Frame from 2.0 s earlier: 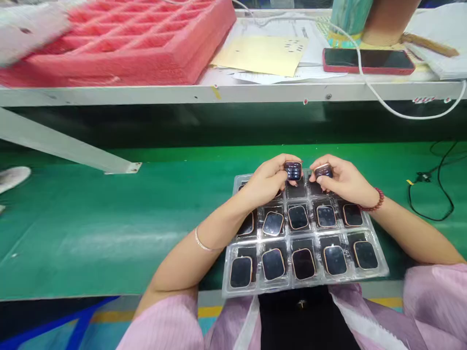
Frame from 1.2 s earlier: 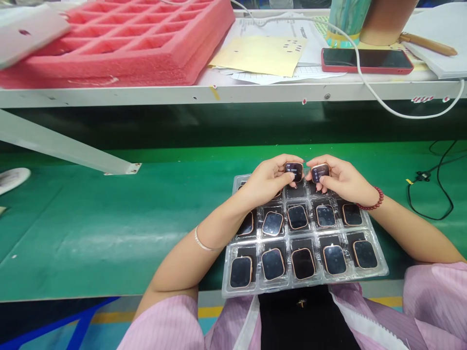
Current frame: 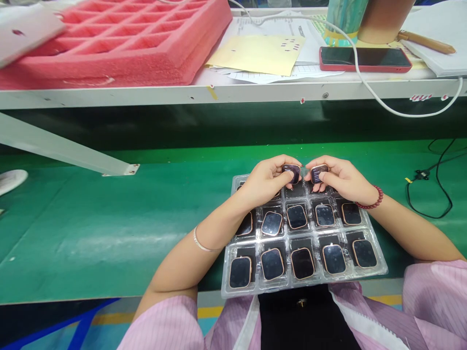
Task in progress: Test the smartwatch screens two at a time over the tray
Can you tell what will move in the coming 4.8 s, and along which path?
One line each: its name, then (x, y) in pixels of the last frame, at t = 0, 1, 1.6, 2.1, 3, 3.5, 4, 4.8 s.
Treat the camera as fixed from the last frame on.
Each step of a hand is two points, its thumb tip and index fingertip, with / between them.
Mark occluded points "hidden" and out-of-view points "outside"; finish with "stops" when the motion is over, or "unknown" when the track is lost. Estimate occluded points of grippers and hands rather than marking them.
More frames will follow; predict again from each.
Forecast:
left hand: (297, 177)/(302, 169) (296, 178)/(300, 165) (295, 178)/(298, 163) (294, 179)/(298, 161) (295, 178)/(299, 161) (299, 176)/(298, 163) (305, 169)/(298, 170) (304, 173)/(302, 164)

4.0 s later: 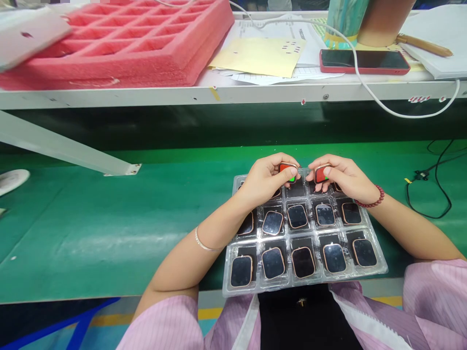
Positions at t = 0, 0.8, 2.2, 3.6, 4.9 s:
rose-gold smartwatch: (288, 172) (292, 170) (290, 174) (289, 169) (289, 160)
rose-gold smartwatch: (322, 173) (324, 171) (328, 174) (321, 169) (323, 160)
left hand: (305, 169)/(299, 170) (304, 173)/(302, 164) (308, 173)/(301, 173) (298, 174)/(299, 163) (298, 164)/(296, 153)
right hand: (315, 171)/(309, 169) (314, 174)/(311, 165) (314, 177)/(318, 177) (317, 175)/(308, 159) (322, 167)/(313, 154)

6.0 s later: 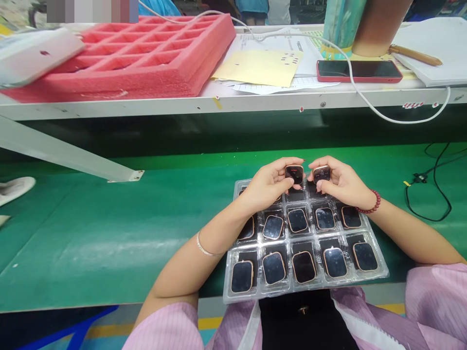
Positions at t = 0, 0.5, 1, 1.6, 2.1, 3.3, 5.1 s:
rose-gold smartwatch: (294, 174) (293, 174) (293, 175) (293, 178) (294, 177) (294, 175) (279, 199)
rose-gold smartwatch: (322, 175) (321, 175) (321, 175) (320, 177) (322, 177) (343, 217) (351, 190)
left hand: (298, 185)/(303, 163) (298, 185)/(302, 163) (298, 186)/(303, 166) (303, 182)/(302, 171) (298, 183)/(304, 168) (301, 189)/(301, 165) (280, 227)/(297, 187)
right hand: (315, 186)/(310, 170) (315, 186)/(309, 171) (315, 186)/(309, 171) (314, 184)/(308, 173) (317, 187)/(309, 174) (366, 221)/(323, 207) (344, 205)/(326, 172)

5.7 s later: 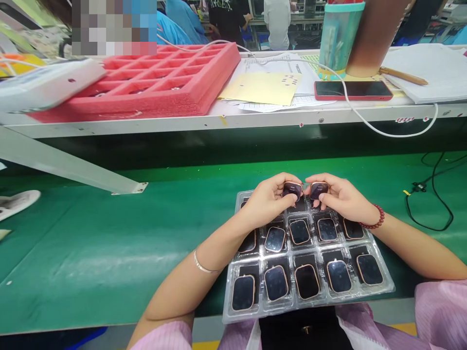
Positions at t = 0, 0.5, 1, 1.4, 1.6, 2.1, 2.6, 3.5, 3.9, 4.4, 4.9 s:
rose-gold smartwatch: (293, 191) (293, 183) (298, 191) (299, 192) (299, 193) (297, 189) (292, 194) (298, 203) stops
rose-gold smartwatch: (319, 191) (317, 185) (315, 188) (314, 189) (313, 190) (313, 187) (323, 192) (319, 204) (319, 204) (319, 204) hidden
rose-gold smartwatch: (247, 241) (247, 241) (247, 241) (247, 241) (247, 241) (247, 241) (247, 241) (253, 229) (294, 191) (292, 192) (290, 198)
rose-gold smartwatch: hidden hidden hidden hidden hidden hidden hidden (328, 200) (314, 189) (313, 190) (320, 195)
left hand: (299, 199)/(301, 187) (298, 187)/(300, 171) (302, 192)/(302, 173) (304, 194)/(302, 177) (304, 194)/(301, 178) (301, 190)/(301, 180) (297, 193)/(298, 184) (260, 232)/(256, 230) (295, 189)/(298, 172) (294, 198)/(298, 182) (295, 194)/(299, 190)
right hand: (316, 199)/(304, 184) (317, 194)/(305, 172) (316, 195)/(307, 179) (314, 196)/(305, 181) (314, 197)/(305, 182) (313, 193)/(304, 178) (317, 192)/(313, 188) (317, 206)/(322, 197) (317, 189)/(305, 174) (313, 194)/(301, 180) (314, 193)/(307, 192)

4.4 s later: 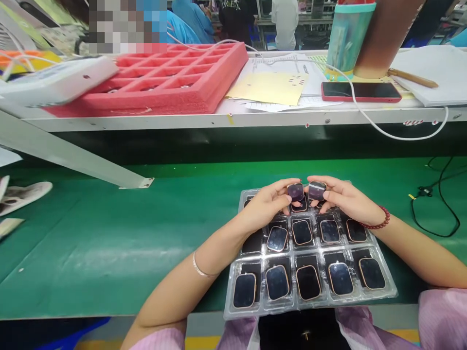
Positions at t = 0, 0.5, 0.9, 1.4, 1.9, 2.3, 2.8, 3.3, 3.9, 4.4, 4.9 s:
rose-gold smartwatch: (296, 192) (294, 198) (293, 198) (293, 201) (293, 201) (292, 198) (289, 198) (291, 195) (292, 196) (292, 200) (292, 201)
rose-gold smartwatch: (317, 191) (325, 196) (324, 197) stops
left hand: (298, 198)/(302, 182) (299, 194)/(303, 190) (302, 204)/(303, 192) (299, 203)/(302, 196) (300, 205)/(303, 197) (300, 206)/(302, 194) (297, 206)/(300, 193) (301, 198)/(300, 183) (299, 206)/(301, 186) (300, 200)/(303, 196) (300, 200)/(303, 196)
right hand: (317, 195)/(305, 180) (318, 194)/(311, 193) (317, 201)/(309, 191) (316, 202)/(309, 194) (316, 202)/(309, 195) (317, 204)/(310, 189) (320, 205)/(308, 194) (318, 201)/(307, 189) (319, 205)/(308, 188) (317, 199)/(308, 194) (317, 199)/(308, 195)

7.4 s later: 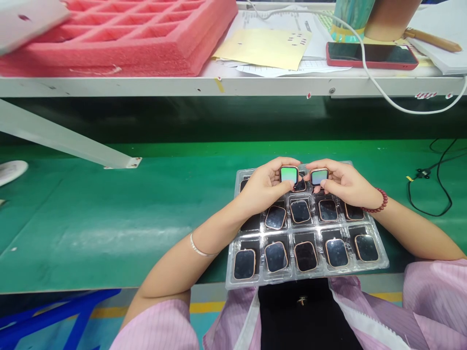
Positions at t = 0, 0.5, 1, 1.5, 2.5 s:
left hand: (298, 185)/(300, 166) (298, 184)/(299, 168) (303, 179)/(299, 174) (300, 171)/(300, 173) (297, 185)/(298, 164)
right hand: (319, 185)/(305, 171) (319, 186)/(304, 171) (316, 181)/(305, 173) (315, 180)/(311, 179) (319, 183)/(308, 167)

